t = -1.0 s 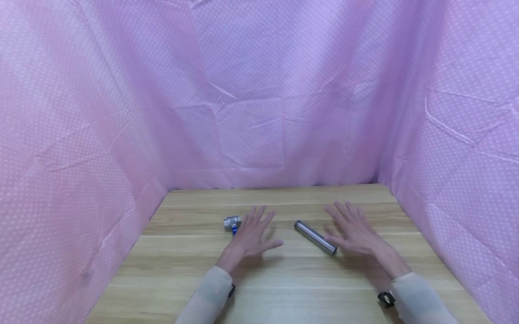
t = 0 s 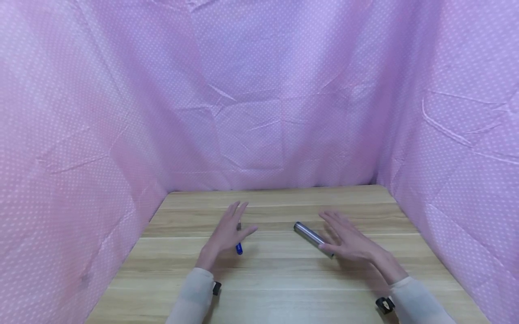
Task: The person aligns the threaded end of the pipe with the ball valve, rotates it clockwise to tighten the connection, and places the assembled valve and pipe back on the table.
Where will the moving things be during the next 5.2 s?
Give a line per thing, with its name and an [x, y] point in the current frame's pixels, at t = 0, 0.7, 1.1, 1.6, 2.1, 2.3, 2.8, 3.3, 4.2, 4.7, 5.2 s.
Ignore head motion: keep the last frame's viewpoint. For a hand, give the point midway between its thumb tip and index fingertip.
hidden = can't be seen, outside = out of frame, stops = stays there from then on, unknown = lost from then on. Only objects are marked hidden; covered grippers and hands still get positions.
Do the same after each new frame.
metal ball valve with blue handle: [237, 230] [237, 230] [237, 230] [237, 230] [233, 225] [232, 225] [233, 225] [233, 226] [242, 224] [251, 223] [258, 220]
threaded steel pipe: [315, 238] [315, 238] [315, 238] [315, 238] [315, 238] [315, 239] [315, 238] [316, 238] [317, 232] [317, 229] [314, 219]
left hand: [250, 216] [230, 219] [229, 222] [231, 223] [231, 224] [231, 224] [231, 223] [232, 224] [242, 223] [249, 222] [256, 218]
right hand: [321, 231] [318, 238] [318, 242] [319, 244] [318, 247] [318, 247] [320, 248] [323, 249] [325, 237] [325, 232] [326, 221]

